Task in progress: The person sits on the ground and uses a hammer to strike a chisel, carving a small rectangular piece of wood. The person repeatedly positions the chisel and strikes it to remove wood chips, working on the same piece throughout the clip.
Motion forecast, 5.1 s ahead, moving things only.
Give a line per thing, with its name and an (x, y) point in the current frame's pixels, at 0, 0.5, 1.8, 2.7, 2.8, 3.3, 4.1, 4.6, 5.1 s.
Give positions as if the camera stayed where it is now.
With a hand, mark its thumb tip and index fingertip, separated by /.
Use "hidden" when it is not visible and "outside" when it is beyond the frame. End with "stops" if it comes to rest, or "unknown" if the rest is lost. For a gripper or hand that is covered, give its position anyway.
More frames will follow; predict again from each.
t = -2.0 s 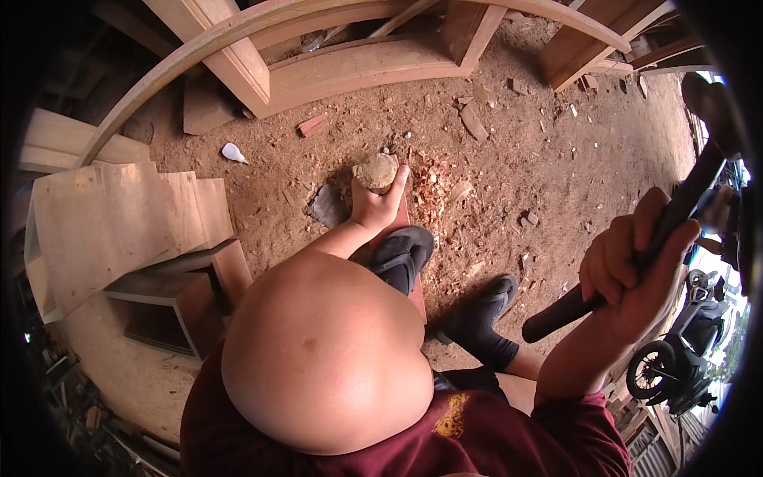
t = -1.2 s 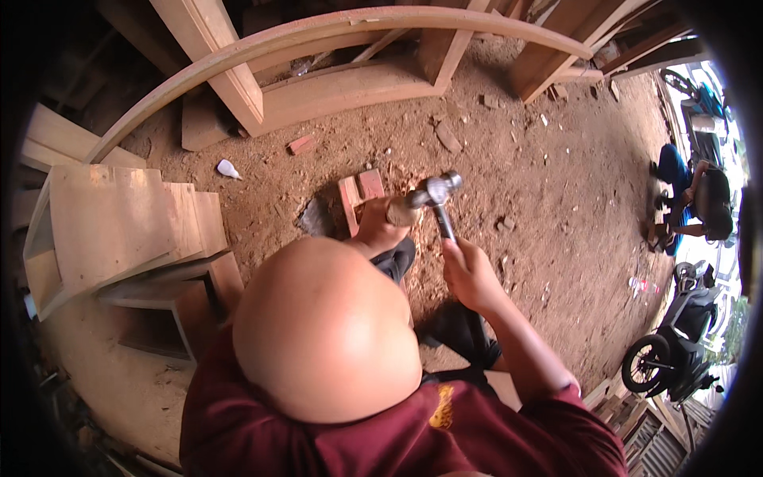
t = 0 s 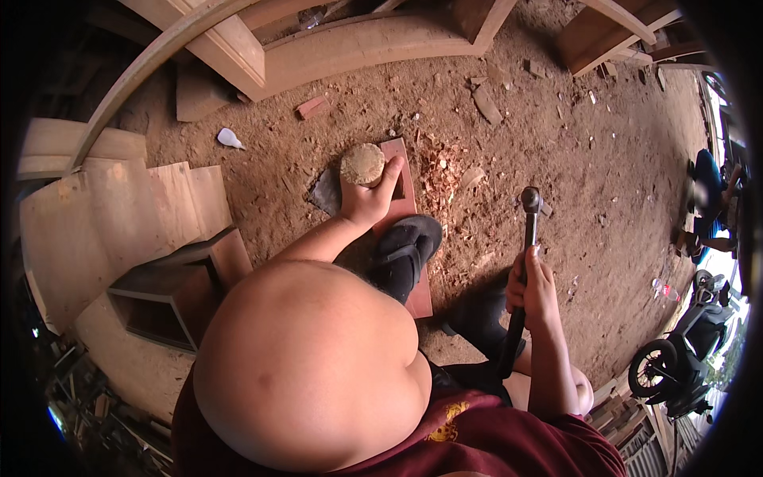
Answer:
ball-peen hammer with black grip: (529, 244) (541, 239) (525, 251) (531, 249) (531, 249) (542, 247) (507, 268) (666, 272) (523, 266)
wooden-handled chisel: (364, 168) (379, 177) (378, 191) (357, 162) (362, 160) (392, 167) (383, 161) (415, 162) (355, 148)
left hand: (399, 162)/(391, 175) (413, 170)/(403, 182) (408, 186)/(400, 193) (389, 164)/(385, 164) (384, 163)/(386, 164) (423, 172)/(411, 175) (410, 164)/(402, 166) (436, 173)/(425, 172) (387, 149)/(384, 155)
right hand: (534, 247)/(520, 273) (554, 247)/(532, 273) (528, 253)/(512, 274) (535, 253)/(516, 278) (534, 254)/(516, 278) (555, 249)/(528, 273) (511, 273)/(500, 295) (639, 281)/(584, 283) (527, 269)/(510, 287)

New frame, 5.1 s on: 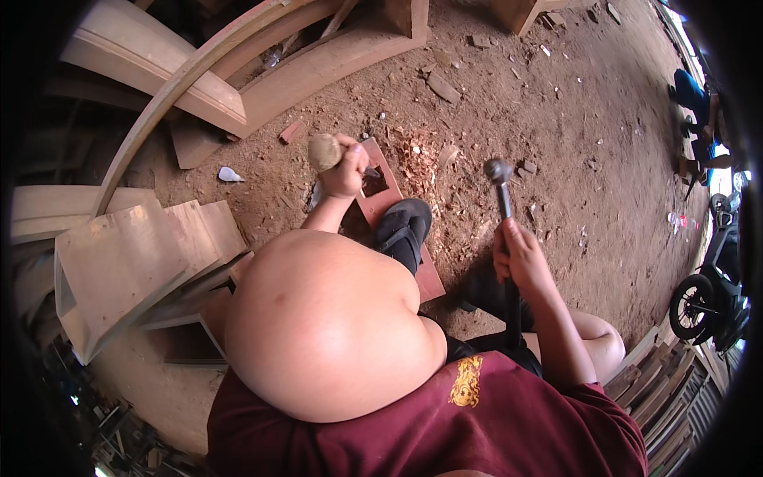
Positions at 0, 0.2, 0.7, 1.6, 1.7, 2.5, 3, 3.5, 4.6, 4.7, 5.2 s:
ball-peen hammer with black grip: (507, 217) (598, 178) (487, 232) (503, 213) (526, 194) (607, 112) (474, 135) (473, 169) (682, 256) (672, 258) (632, 209)
wooden-handled chisel: (330, 154) (352, 150) (322, 152) (326, 155) (341, 149) (370, 139) (383, 138) (412, 149) outside (505, 54) outside
left hand: (357, 147)/(356, 153) (383, 149)/(377, 153) (346, 143)/(346, 151) (358, 148)/(356, 154) (365, 144)/(365, 149) (393, 144)/(387, 145) (405, 145)/(401, 140) (429, 157)/(423, 155) (570, 94)/(549, 58) (555, 98)/(545, 76) (518, 12)/(484, 23)
right hand: (510, 218)/(500, 240) (610, 194)/(565, 202) (485, 234)/(482, 251) (503, 215)/(496, 237) (528, 199)/(516, 222) (594, 116)/(546, 142) (470, 171)/(476, 183) (481, 186)/(484, 199) (711, 224)/(709, 245) (708, 217)/(706, 240) (653, 134)/(656, 144)

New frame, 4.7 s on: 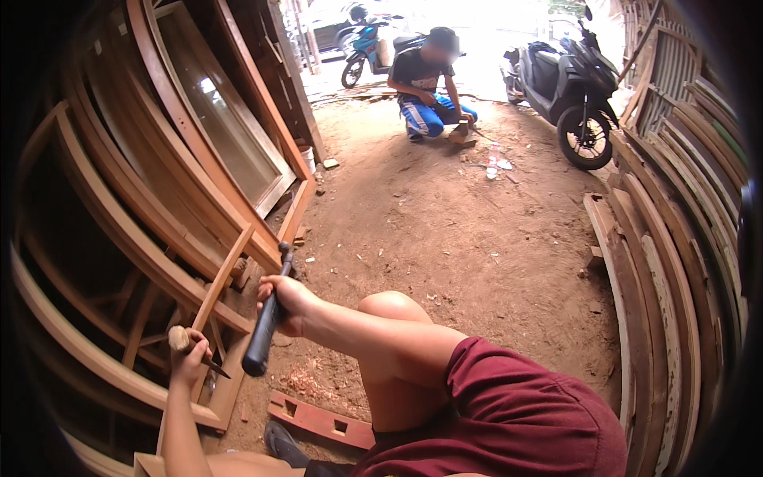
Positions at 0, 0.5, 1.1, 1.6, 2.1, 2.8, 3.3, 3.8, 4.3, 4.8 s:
ball-peen hammer with black grip: (271, 308) (274, 314) (273, 317) (281, 327) (210, 319) (277, 382) (274, 360) (235, 337) (221, 342) (273, 358)
wooden-handled chisel: (188, 347) (183, 337) (249, 393) (256, 396) (261, 387) (274, 388) (259, 379) (259, 383) (265, 381) (273, 366)
left hand: (204, 341)/(200, 340) (196, 329)/(197, 337) (257, 385)/(260, 389) (264, 387)/(267, 391) (267, 382)/(269, 386) (276, 379)/(275, 382) (267, 374)/(269, 382) (267, 378)/(268, 384) (273, 379)/(274, 381) (282, 367)/(282, 372)
right hand: (260, 278)/(265, 283) (246, 294)/(249, 294) (263, 307)/(252, 314) (267, 318)/(263, 323) (206, 316)/(219, 333) (272, 381)/(286, 388) (267, 354)/(278, 367) (233, 336)/(245, 350) (216, 340)/(232, 358) (263, 349)/(275, 362)

